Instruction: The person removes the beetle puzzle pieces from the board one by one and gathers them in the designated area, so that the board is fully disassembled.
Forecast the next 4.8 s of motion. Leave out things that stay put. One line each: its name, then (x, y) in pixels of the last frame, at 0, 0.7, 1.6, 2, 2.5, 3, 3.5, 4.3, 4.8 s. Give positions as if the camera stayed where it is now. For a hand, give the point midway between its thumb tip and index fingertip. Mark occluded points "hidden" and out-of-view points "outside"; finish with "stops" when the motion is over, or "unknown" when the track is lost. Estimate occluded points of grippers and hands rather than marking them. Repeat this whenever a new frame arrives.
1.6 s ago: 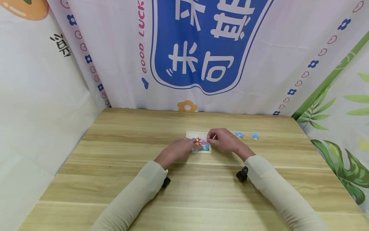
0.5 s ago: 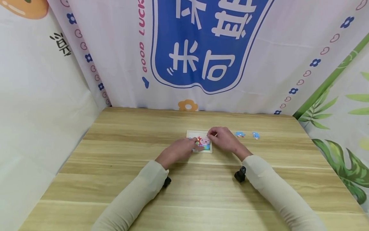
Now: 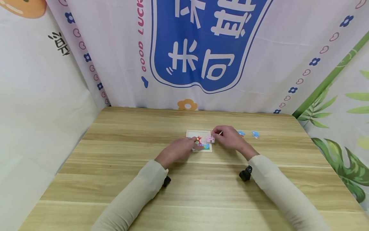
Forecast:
pink puzzle piece: (210, 139) (237, 144) (256, 146) stops
right hand: (207, 135) (234, 139) (253, 142) (252, 142) (252, 142) (253, 142) (251, 141) (214, 140) (201, 140)

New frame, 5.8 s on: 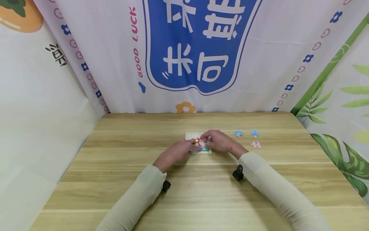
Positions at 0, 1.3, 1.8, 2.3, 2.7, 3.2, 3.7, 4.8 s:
red and yellow puzzle piece: (198, 142) (198, 140) (209, 138) (226, 141) (237, 142) (242, 142) stops
right hand: (197, 142) (197, 138) (208, 135) (225, 137) (235, 138) (240, 139) (238, 140) (233, 139)

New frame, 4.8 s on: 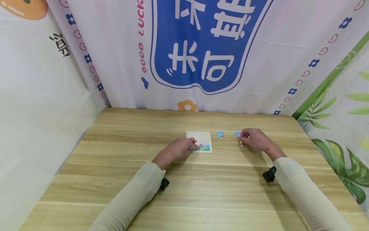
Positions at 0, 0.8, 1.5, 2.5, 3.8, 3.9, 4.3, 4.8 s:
light blue and red puzzle piece: (194, 141) (194, 141) (194, 141) (193, 142) (204, 139) (207, 139) (220, 142) (224, 144)
right hand: (234, 139) (197, 141) (193, 143) (192, 143) (203, 137) (207, 137) (219, 141) (223, 142)

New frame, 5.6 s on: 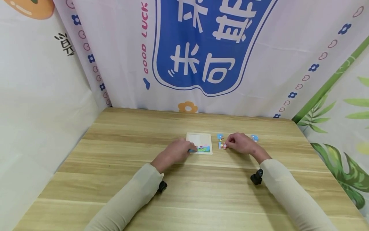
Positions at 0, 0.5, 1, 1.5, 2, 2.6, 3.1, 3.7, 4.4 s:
blue-green corner puzzle piece: (206, 149) (206, 149) (206, 149) (206, 149) (206, 149) (206, 149) (207, 149) (208, 148) (225, 151)
right hand: (222, 144) (220, 143) (209, 147) (202, 148) (201, 148) (201, 148) (202, 147) (202, 143) (220, 145)

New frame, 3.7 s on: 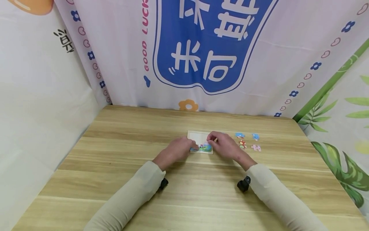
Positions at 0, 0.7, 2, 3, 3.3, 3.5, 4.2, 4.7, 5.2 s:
blue-green corner puzzle piece: (208, 147) (225, 149) (261, 159) stops
right hand: (203, 141) (221, 144) (255, 153) (252, 154) (252, 154) (251, 153) (230, 149) (208, 148) (197, 148)

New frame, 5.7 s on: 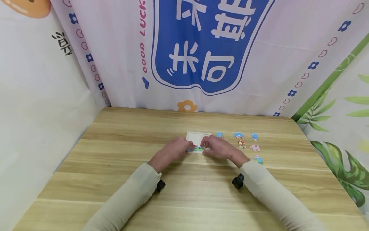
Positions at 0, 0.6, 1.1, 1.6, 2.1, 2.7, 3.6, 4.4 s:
green and purple puzzle piece: (198, 149) (198, 149) (198, 149) (198, 149) (198, 149) (209, 149) (241, 158) (242, 156)
right hand: (197, 149) (197, 150) (197, 149) (196, 145) (197, 146) (208, 145) (239, 154) (240, 153)

